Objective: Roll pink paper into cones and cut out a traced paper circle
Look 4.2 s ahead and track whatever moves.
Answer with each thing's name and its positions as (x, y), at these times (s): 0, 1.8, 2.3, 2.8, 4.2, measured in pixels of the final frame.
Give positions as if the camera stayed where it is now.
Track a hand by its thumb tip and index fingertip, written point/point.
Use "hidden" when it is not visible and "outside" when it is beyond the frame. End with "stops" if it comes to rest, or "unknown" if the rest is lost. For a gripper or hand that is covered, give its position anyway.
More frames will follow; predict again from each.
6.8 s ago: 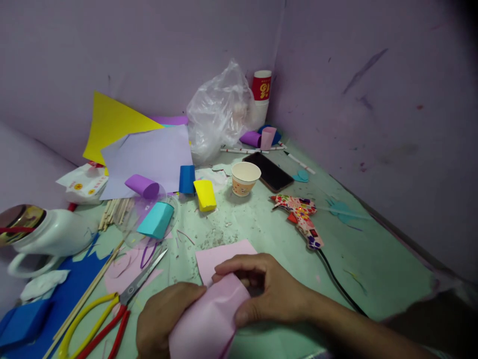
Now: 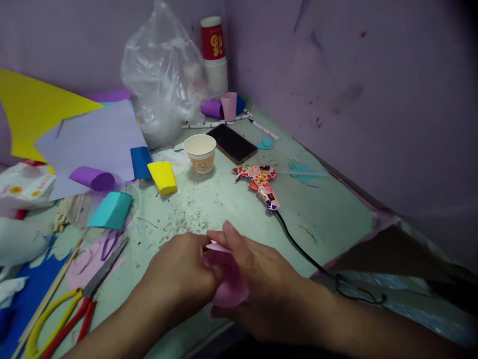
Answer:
curled pink paper: (228, 277) (223, 295) (220, 294) (205, 288) (180, 271)
flat pink paper piece: hidden (206, 248) (206, 248) (206, 248) (221, 269)
right hand: (214, 303)/(221, 226) (230, 327)/(208, 268) (224, 317)/(211, 250) (250, 304)/(220, 257) (238, 272)/(228, 244)

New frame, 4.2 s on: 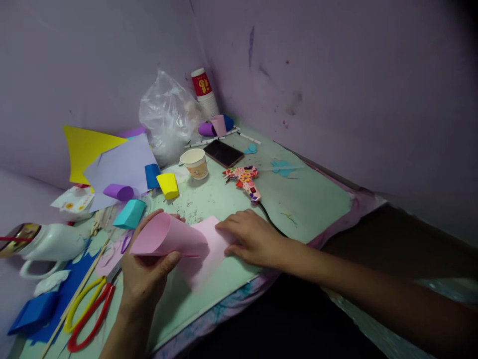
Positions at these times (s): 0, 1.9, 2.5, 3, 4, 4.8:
curled pink paper: (170, 239) (157, 253) (205, 237) (208, 243) (206, 249) (197, 241)
flat pink paper piece: (209, 249) (209, 243) (227, 226) (227, 226) (191, 254) (130, 256)
left hand: (184, 247)/(162, 212) (158, 264)/(148, 224) (223, 246)/(207, 221) (224, 252)/(220, 238) (198, 262)/(203, 248) (179, 266)/(174, 235)
right hand: (224, 252)/(216, 231) (215, 234)/(211, 230) (225, 204)/(212, 204) (211, 265)/(185, 238) (218, 253)/(189, 240) (211, 246)/(216, 212)

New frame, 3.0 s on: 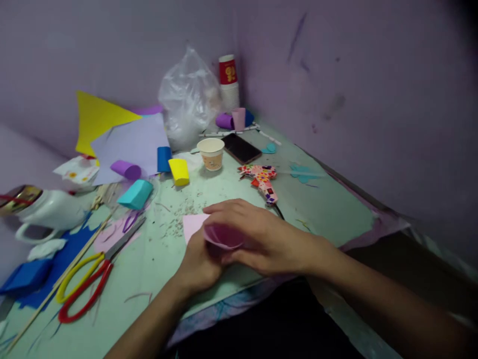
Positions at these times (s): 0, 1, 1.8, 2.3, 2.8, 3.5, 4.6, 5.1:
curled pink paper: (223, 237) (220, 243) (211, 233) (194, 251) (189, 260) (193, 263) (191, 244) (182, 251)
flat pink paper piece: (196, 227) (191, 249) (146, 238) stops
left hand: (235, 248)/(231, 234) (203, 254)/(209, 241) (190, 256)/(186, 223) (198, 271)/(189, 235) (183, 255)/(177, 266) (179, 245)/(179, 262) (207, 257)/(188, 211) (170, 251)/(178, 212)
right hand: (226, 261)/(204, 228) (230, 249)/(203, 230) (227, 240)/(233, 206) (204, 269)/(181, 235) (189, 265)/(188, 245) (191, 243)/(199, 249) (194, 276)/(186, 209) (190, 270)/(158, 229)

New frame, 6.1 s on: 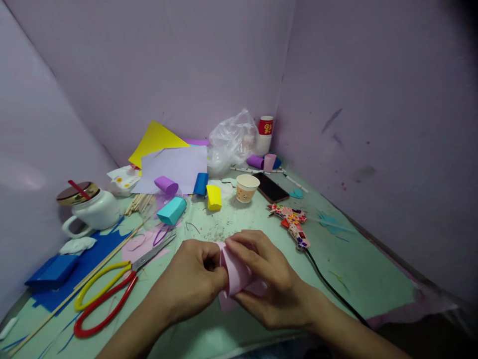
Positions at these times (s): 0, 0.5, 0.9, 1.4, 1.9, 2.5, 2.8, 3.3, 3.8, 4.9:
curled pink paper: (237, 271) (230, 282) (234, 281) (245, 268) (246, 282) (241, 279) (239, 272) (244, 280) (251, 277) (247, 261)
left hand: (225, 273)/(223, 283) (228, 278)/(223, 289) (222, 275)/(235, 272) (238, 258)/(242, 255) (237, 258)/(242, 262) (235, 258)/(239, 259) (234, 251)/(237, 249) (238, 261)/(243, 272) (236, 266)/(243, 275) (230, 260)/(238, 276)
right hand: (238, 289)/(227, 245) (237, 288)/(216, 258) (238, 292)/(226, 255) (242, 261)/(240, 241) (241, 257)/(241, 254) (246, 276)/(234, 259) (246, 274)/(238, 265) (249, 257)/(244, 261) (255, 262)/(244, 262) (252, 261)/(251, 232)

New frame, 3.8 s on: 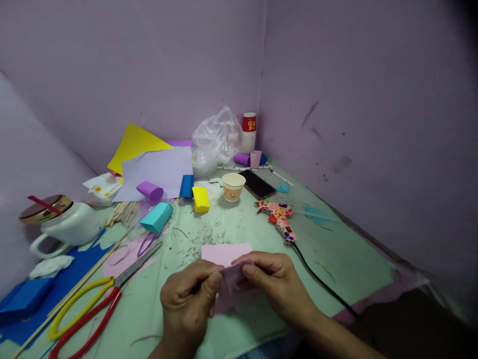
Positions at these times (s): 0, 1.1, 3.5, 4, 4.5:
curled pink paper: (235, 281) (231, 265) (227, 260) (232, 256) (230, 260)
scissors with red and yellow handles: (116, 284) (116, 284) (175, 286) (177, 287) (178, 289)
left hand: (220, 271)/(226, 280) (213, 267)/(222, 281) (178, 288)/(177, 264) unknown
right hand: (238, 265)/(228, 266) (236, 264)/(235, 234) (229, 258)/(218, 256) (227, 259)/(219, 258) (232, 261)/(222, 261)

